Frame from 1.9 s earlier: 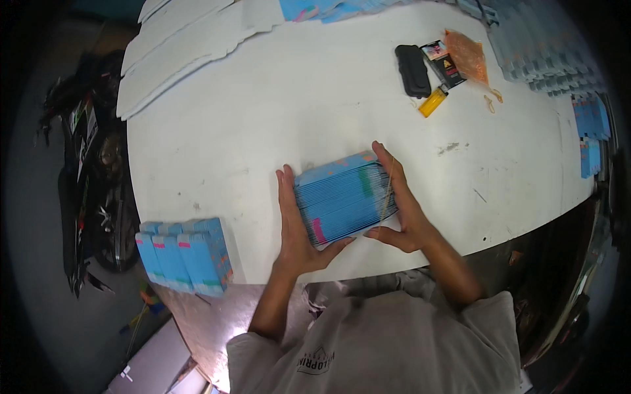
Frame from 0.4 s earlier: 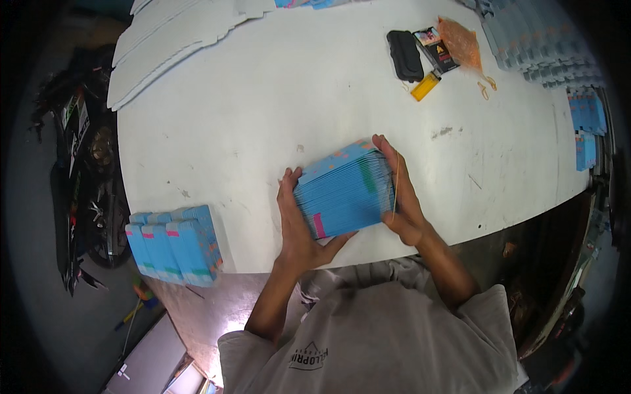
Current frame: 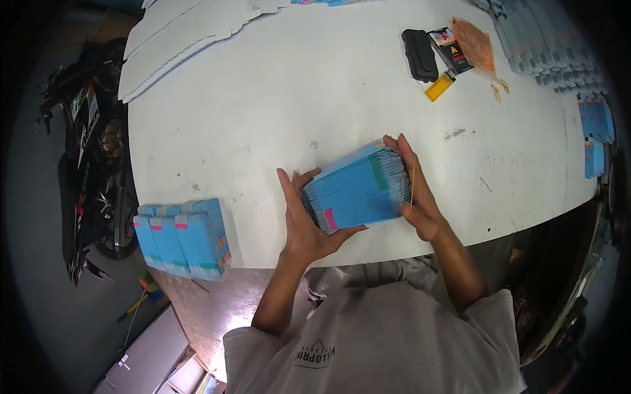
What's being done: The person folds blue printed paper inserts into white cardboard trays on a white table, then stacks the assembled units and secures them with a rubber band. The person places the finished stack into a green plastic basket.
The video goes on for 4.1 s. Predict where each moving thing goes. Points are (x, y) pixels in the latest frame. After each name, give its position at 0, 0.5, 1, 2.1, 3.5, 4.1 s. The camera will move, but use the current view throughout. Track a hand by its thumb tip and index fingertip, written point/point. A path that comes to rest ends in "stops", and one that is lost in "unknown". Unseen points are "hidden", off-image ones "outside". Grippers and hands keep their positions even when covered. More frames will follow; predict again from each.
stack of flat blue cartons: (356, 190) (371, 196) (365, 194) (377, 210) (381, 179) (392, 175)
thin yellow rubber band: (412, 183) (397, 185) (420, 181) hidden hidden hidden
left hand: (361, 229)/(289, 167) (365, 230)/(353, 174) (361, 225)/(341, 168) (368, 244)/(349, 186) (373, 217)/(362, 144) (355, 240)/(307, 141)
right hand: (393, 210)/(399, 137) (386, 217)/(381, 162) (407, 203)/(411, 157) (393, 259)/(399, 156) (455, 185)/(455, 138) (439, 200)/(431, 129)

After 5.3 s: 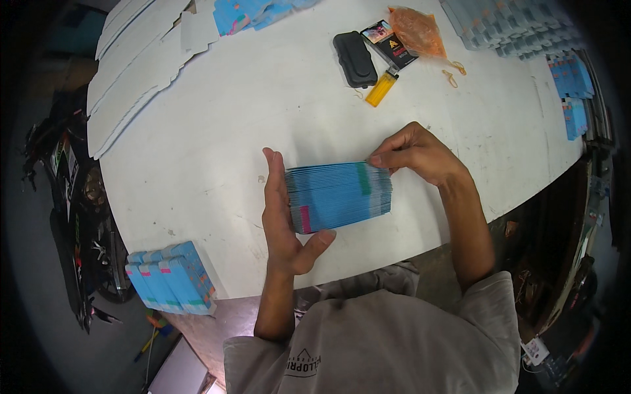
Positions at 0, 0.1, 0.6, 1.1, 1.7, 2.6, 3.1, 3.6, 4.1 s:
stack of flat blue cartons: (338, 196) (338, 197) (333, 196) (332, 196) (336, 194) (334, 190) (330, 192) (345, 173) (337, 178)
left hand: (336, 229)/(271, 155) (339, 235)/(273, 155) (304, 293)/(253, 184) (285, 291)/(255, 189) (337, 229)/(280, 193) (309, 241)/(245, 188) (349, 214)/(281, 167) (365, 193)/(308, 159) (357, 195)/(309, 179)
right hand: (374, 162)/(370, 164) (371, 164)/(367, 164) (398, 226)/(399, 159) (401, 220)/(411, 151) (383, 210)/(395, 198) (397, 202)/(411, 150) (386, 171)/(377, 128) (410, 143)/(393, 123) (391, 161)/(382, 146)

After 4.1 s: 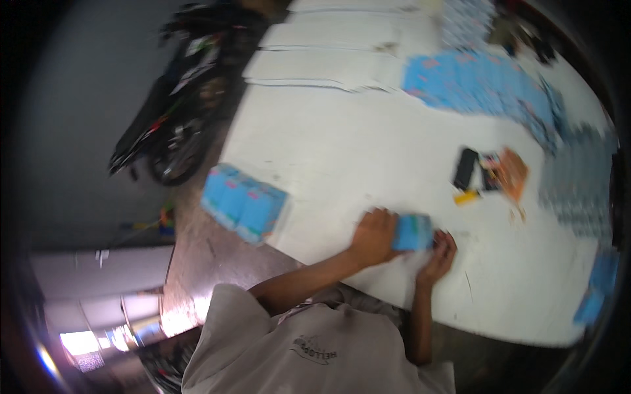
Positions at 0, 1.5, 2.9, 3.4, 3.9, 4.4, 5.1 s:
stack of flat blue cartons: (406, 231) (387, 266) (360, 346) (362, 316) stops
bundle of flat blue cartons: (217, 190) (287, 225) (305, 315) (348, 304) stops
bundle of flat blue cartons: (236, 201) (320, 242) (303, 324) (343, 314) (327, 331) (326, 297) (332, 299)
bundle of flat blue cartons: (261, 213) (342, 252) (356, 360) (360, 326) (346, 343) (375, 325) (379, 323)
left hand: (409, 250)/(390, 220) (313, 251)/(282, 212) (297, 332)/(315, 297) (335, 323)/(346, 296) (322, 344)/(329, 322) (323, 299)/(325, 285) (325, 301)/(326, 288)
right hand: (443, 245)/(444, 233) (346, 261)/(416, 265) (353, 364)/(375, 334) (355, 334)/(377, 312) (341, 350)/(364, 332) (375, 327)/(388, 322) (384, 324)/(393, 320)

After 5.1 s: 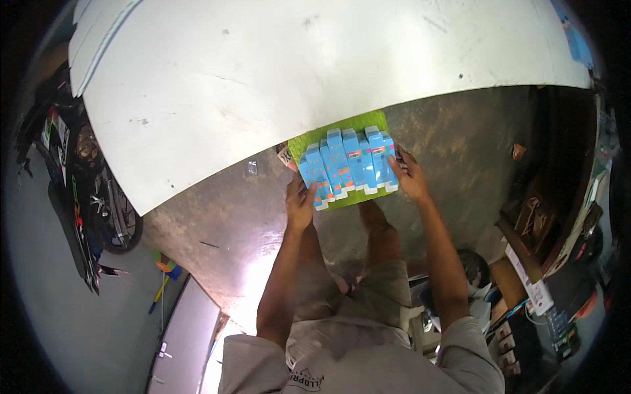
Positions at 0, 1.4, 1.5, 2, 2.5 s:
left hand: (312, 186)/(301, 174) (238, 138)/(237, 169) (240, 139)/(238, 170) (234, 133)/(238, 162) (241, 128)/(247, 159)
right hand: (390, 159)/(395, 149) (421, 72)/(430, 69) (425, 72)/(434, 70) (431, 52)/(437, 58) outside

